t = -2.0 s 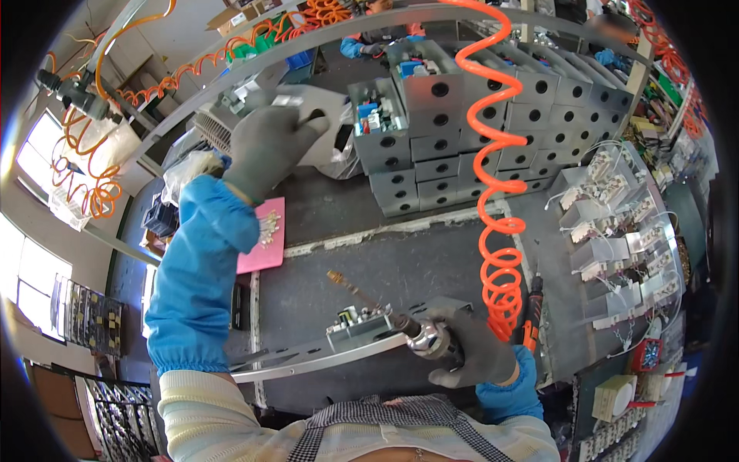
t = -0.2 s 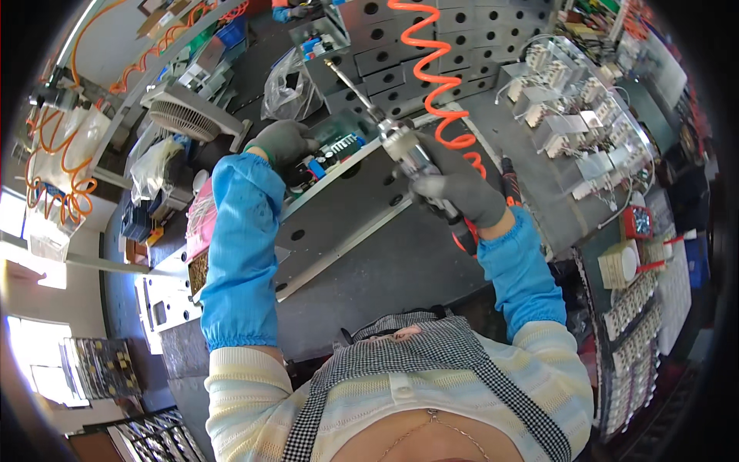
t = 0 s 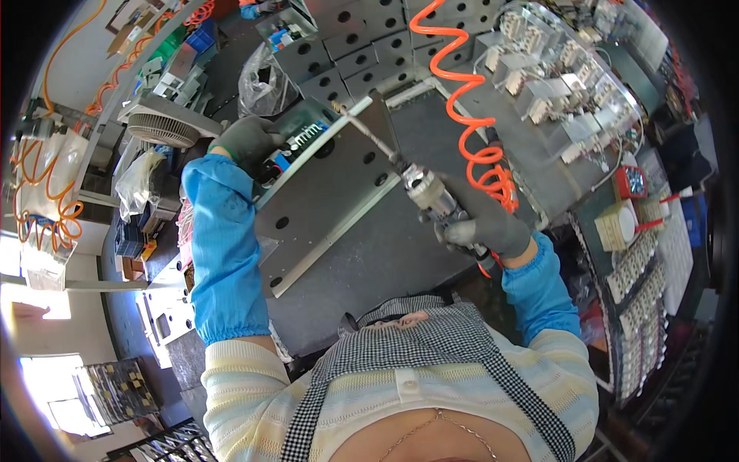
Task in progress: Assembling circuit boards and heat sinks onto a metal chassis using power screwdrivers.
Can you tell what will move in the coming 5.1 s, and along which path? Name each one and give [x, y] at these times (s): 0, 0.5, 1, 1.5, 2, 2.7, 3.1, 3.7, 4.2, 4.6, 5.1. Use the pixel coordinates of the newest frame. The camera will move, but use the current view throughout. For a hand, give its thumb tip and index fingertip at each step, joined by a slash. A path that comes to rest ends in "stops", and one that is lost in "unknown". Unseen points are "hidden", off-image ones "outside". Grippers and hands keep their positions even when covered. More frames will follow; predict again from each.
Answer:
silver pneumatic screwdriver: [430, 194] [425, 230] [427, 230] [431, 235] [428, 239] [429, 239] [430, 238] [436, 235] [421, 242] [383, 214] [380, 206]
metal chassis plate with green circuit board: [323, 196] [331, 202] [335, 205] [322, 211] [322, 218] [323, 220] [325, 217] [331, 216] [315, 218] stops
bent metal cover bracket: [294, 119] [291, 131] [296, 131] [288, 139] [285, 144] [289, 145] [290, 142] [299, 140] [288, 145] stops
orange coiled air hose: [464, 98] [448, 139] [451, 138] [459, 168] [454, 174] [459, 179] [460, 176] [459, 158] [448, 146] [404, 107] [393, 93]
left hand: [279, 143]/[278, 139] [274, 146]/[277, 143] [277, 144]/[278, 143] [276, 144]/[275, 142] [274, 138]/[268, 139] [277, 143]/[274, 141] [277, 144]/[274, 143] [277, 145]/[273, 142] [252, 115]/[263, 100] [261, 112]/[279, 111] [256, 111]/[268, 107]
right hand: [453, 234]/[419, 181] [430, 256]/[412, 219] [436, 247]/[410, 225] [442, 223]/[419, 233] [441, 224]/[417, 234] [442, 226]/[419, 239] [445, 224]/[419, 236] [445, 221]/[418, 230] [448, 257]/[412, 246] [406, 223]/[366, 207] [406, 187]/[360, 200]

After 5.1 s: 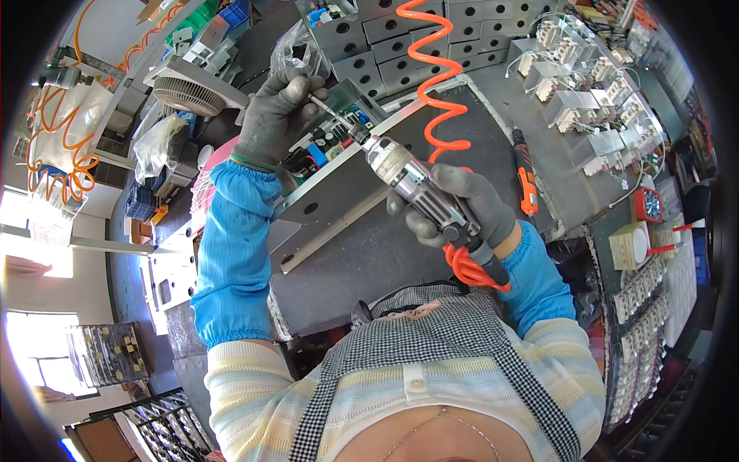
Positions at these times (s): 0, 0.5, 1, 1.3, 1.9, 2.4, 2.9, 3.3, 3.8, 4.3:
silver pneumatic screwdriver: [411, 182] [397, 192] [399, 199] [410, 221] [363, 257] [355, 274] [351, 284] [392, 294] [470, 166] [470, 133]
metal chassis plate with green circuit board: [344, 188] [344, 188] [344, 188] [344, 188] [327, 187] [324, 194] [327, 189] [332, 193] [355, 179] [367, 190]
bent metal cover bracket: [335, 102] [335, 102] [335, 102] [335, 102] [289, 122] [289, 125] [295, 123] [297, 116] [307, 118] [324, 123]
orange coiled air hose: [436, 75] [428, 90] [400, 88] [433, 132] [411, 192] [375, 214] [387, 225] [429, 237] [439, 25] [412, 27]
left hand: [293, 78]/[306, 76] [291, 78]/[313, 68] [281, 79]/[308, 65] [272, 78]/[282, 77] [295, 107]/[299, 122] [296, 105]/[305, 120] [299, 107]/[307, 118] [291, 108]/[302, 119] [288, 132]/[301, 130] [307, 139]/[306, 137]
right hand: [440, 166]/[390, 175] [414, 190]/[379, 184] [439, 174]/[375, 186] [441, 237]/[391, 212] [365, 280]/[351, 248] [353, 274]/[343, 272] [353, 275]/[339, 283] [406, 290]/[389, 295] [473, 178]/[467, 178] [549, 154]/[549, 148]

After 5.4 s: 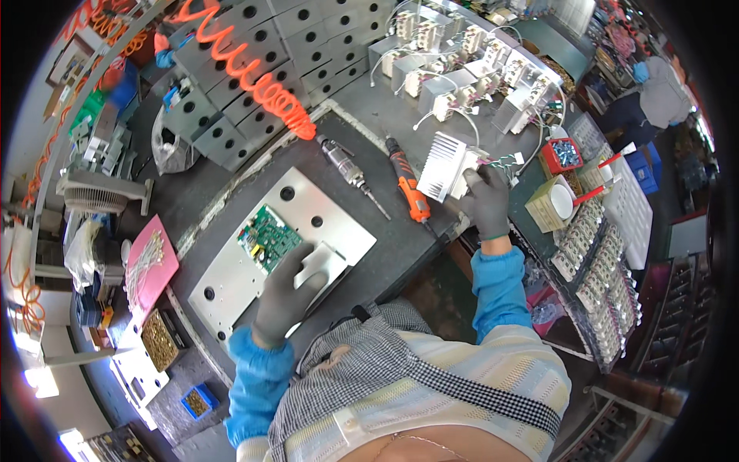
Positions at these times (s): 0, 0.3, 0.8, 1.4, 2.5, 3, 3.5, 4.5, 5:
metal chassis plate with green circuit board: [277, 260] [236, 292] [238, 305] [199, 288] [212, 299] [212, 294] [226, 306] [268, 282] [268, 280]
bent metal cover bracket: [321, 271] [269, 308] [306, 284] [256, 279] [279, 271] [281, 264] [284, 264] [336, 275] [342, 272]
heat sink with modules and wires: [450, 167] [308, 232] [205, 384] [234, 379] [243, 340] [247, 334] stops
left hand: [324, 278]/[310, 246] [319, 261]/[300, 227] [222, 386]/[198, 382] [220, 401]/[223, 380] [234, 322]/[232, 309] [220, 318]/[221, 299] [206, 351]/[203, 346] [231, 353]/[223, 350] [226, 351]/[226, 349]
right hand: [466, 174]/[466, 169] [334, 246]/[337, 221] [281, 330]/[254, 317] [251, 277]/[222, 272] [255, 296]/[225, 301] [252, 295]/[224, 299] [258, 304]/[238, 309] [323, 181]/[323, 176] [349, 193]/[344, 201]

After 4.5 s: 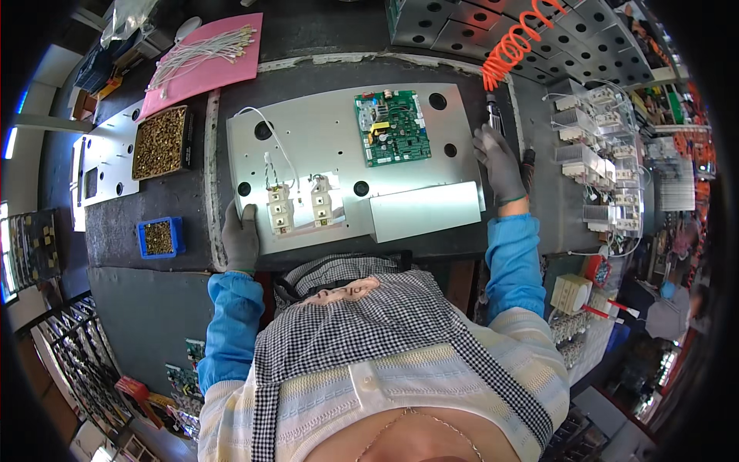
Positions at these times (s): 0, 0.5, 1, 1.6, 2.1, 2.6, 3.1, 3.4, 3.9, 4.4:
right hand: [488, 136]/[481, 128] [479, 157]/[467, 157] [473, 161]/[462, 155] [472, 160]/[462, 154] [471, 159]/[461, 152] [474, 159]/[463, 153] [475, 159]/[465, 153] [473, 159]/[463, 152] [475, 159]/[464, 156] [475, 156]/[470, 151]

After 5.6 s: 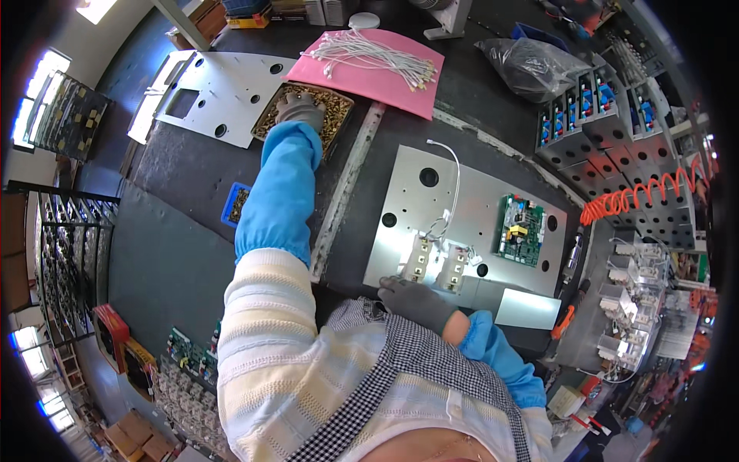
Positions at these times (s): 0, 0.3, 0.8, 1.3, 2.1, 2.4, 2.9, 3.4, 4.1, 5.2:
silver pneumatic screwdriver: [573, 259] [573, 259] [573, 259] [573, 259] [570, 241] [581, 254] [595, 291] [499, 242] [495, 239] [449, 199]
orange coiled air hose: [637, 194] [637, 194] [637, 194] [637, 194] [637, 194] [653, 195] [705, 284] [665, 241] [661, 240] [613, 177]
left hand: [321, 102]/[300, 91] [316, 103]/[306, 100] [292, 101]/[300, 100] [358, 182]/[367, 177] [389, 233]/[387, 222] [399, 231]/[395, 225] [407, 236]/[406, 225] [415, 242]/[418, 230] [414, 242]/[416, 228] [402, 240]/[401, 220]
right hand: [389, 302]/[386, 292] [390, 299]/[386, 291] [392, 301]/[384, 292] [390, 301]/[385, 291] [563, 250]/[573, 252] [578, 258]/[578, 259] [612, 292]/[635, 243] [477, 231]/[490, 198] [465, 231]/[487, 198] [414, 208]/[425, 179]

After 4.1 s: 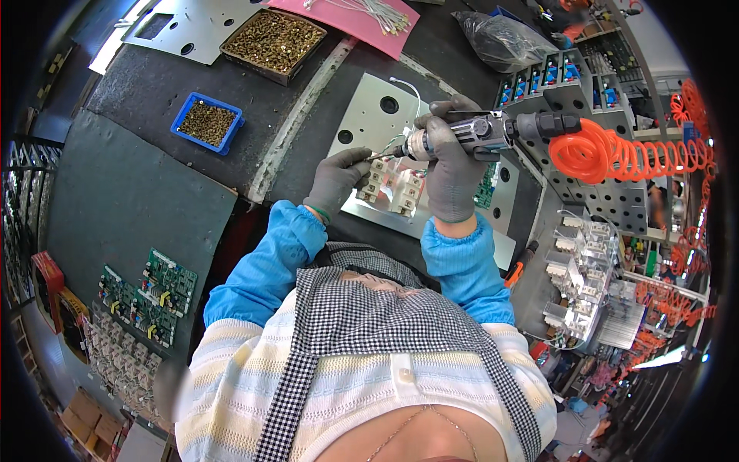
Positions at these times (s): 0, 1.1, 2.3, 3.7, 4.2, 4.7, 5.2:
silver pneumatic screwdriver: [462, 135] [415, 104] [459, 124] [481, 226] [536, 241] [536, 231] [535, 212]
orange coiled air hose: [624, 156] [575, 101] [619, 146] [612, 222] [639, 238] [630, 238] [629, 221]
left hand: [367, 164]/[370, 153] [355, 162]/[355, 144] [335, 140]/[351, 149] [346, 144]/[353, 140] [404, 202]/[411, 209] [413, 201]/[420, 211] [416, 195]/[421, 211]
right hand: [433, 123]/[455, 99] [378, 108]/[393, 83] [443, 110]/[455, 89] [448, 226]/[465, 200] [525, 230]/[538, 205] [535, 220]/[543, 200] [532, 198]/[543, 182]

